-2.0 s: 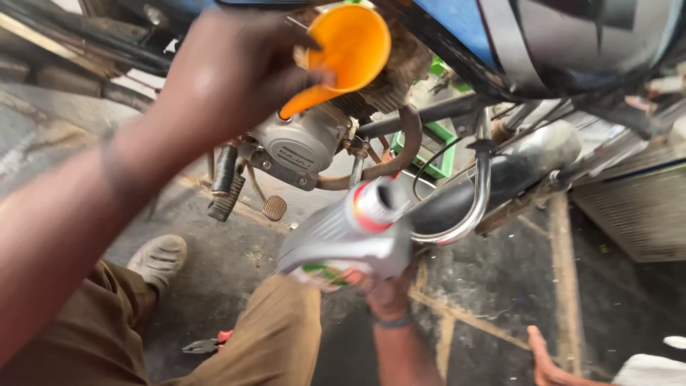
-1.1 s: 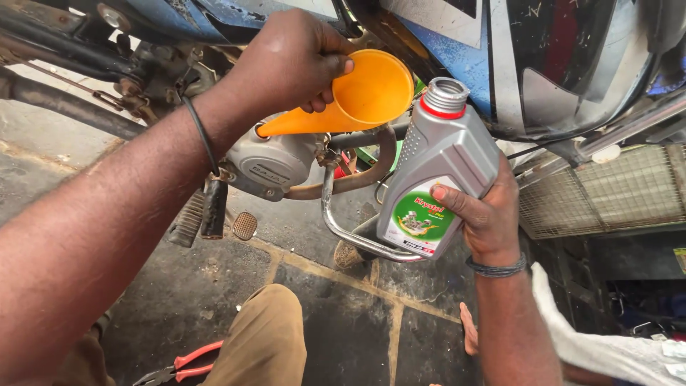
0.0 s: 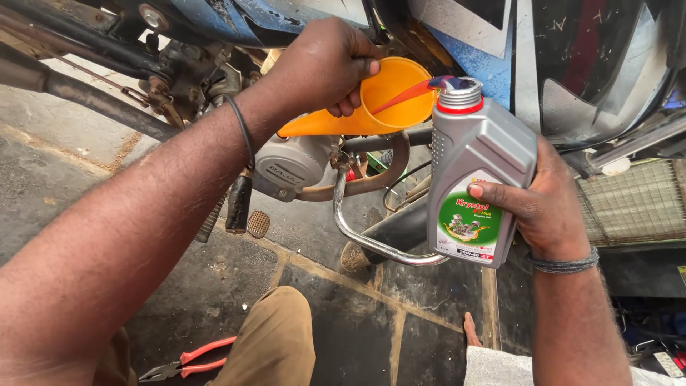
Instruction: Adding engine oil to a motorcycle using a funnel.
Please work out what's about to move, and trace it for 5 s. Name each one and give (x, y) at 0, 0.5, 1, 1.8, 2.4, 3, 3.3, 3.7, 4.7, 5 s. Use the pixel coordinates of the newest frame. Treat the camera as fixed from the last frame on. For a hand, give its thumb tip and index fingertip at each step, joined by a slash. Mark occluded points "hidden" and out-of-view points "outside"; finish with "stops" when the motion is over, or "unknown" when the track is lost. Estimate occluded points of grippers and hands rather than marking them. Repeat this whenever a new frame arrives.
grey engine oil bottle: (479, 177) (479, 175) (485, 173) (490, 171) (495, 168) (497, 171) stops
right hand: (471, 190)/(490, 135) (473, 188)/(496, 135) (478, 183)/(503, 133) (482, 182)/(521, 131) (481, 183)/(522, 131) (481, 186)/(526, 134) (481, 186)/(527, 131) (481, 185)/(527, 130) (481, 184)/(529, 125) (483, 183)/(531, 124)

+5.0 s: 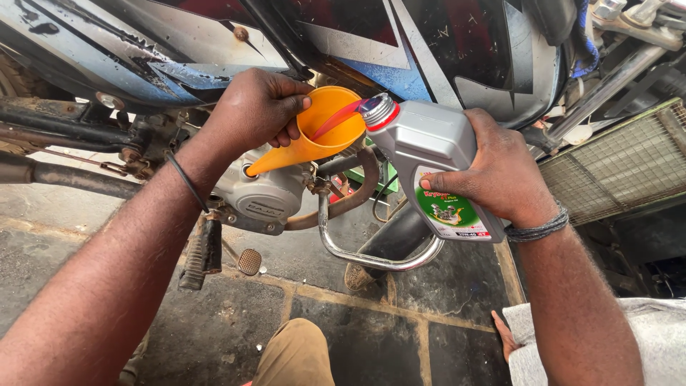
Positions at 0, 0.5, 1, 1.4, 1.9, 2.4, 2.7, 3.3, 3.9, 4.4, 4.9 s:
right hand: (424, 185)/(456, 123) (424, 183)/(456, 118) (423, 182)/(457, 117) (424, 181)/(460, 113) (426, 181)/(458, 111) (425, 179)/(460, 109) (426, 178)/(461, 105) stops

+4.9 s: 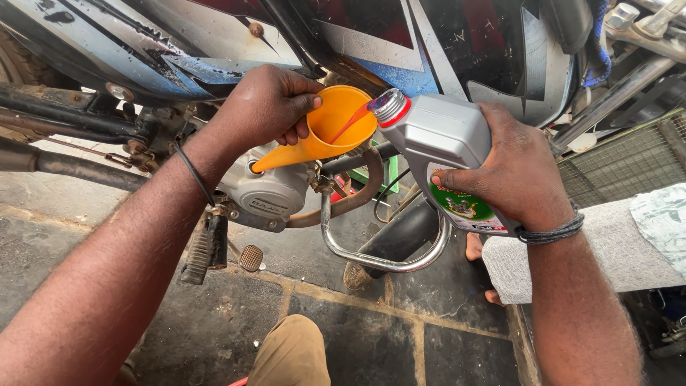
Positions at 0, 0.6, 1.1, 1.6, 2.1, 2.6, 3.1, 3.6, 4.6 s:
right hand: (436, 181)/(474, 106) (435, 178)/(474, 103) (437, 179)/(474, 104) (437, 179)/(478, 102) (439, 178)/(478, 100) (438, 177)/(478, 99) (438, 177)/(479, 95) (436, 178)/(476, 95) (434, 177)/(475, 90)

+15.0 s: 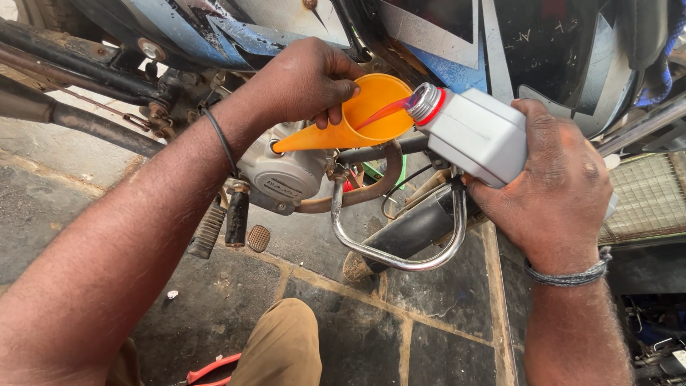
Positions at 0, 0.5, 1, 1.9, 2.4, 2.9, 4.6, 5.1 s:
orange plastic funnel: (360, 118) (360, 118) (360, 118) (358, 118) (353, 116) (328, 128) (419, 124) (433, 128)
grey engine oil bottle: (495, 145) (503, 149) (509, 149) (528, 148) (541, 101) (489, 34) (476, 34) (465, 71)
left hand: (357, 87)/(361, 78) (356, 88)/(359, 79) (355, 88)/(359, 78) (353, 87)/(358, 77) (351, 83)/(356, 76) (347, 78)/(351, 80) (411, 126)/(392, 47) (414, 125)/(419, 54)
right hand: (470, 174)/(519, 105) (470, 167)/(519, 101) (469, 165)/(519, 102) (485, 159)/(508, 122) (463, 135)/(465, 109) (395, 99)/(372, 78) unknown

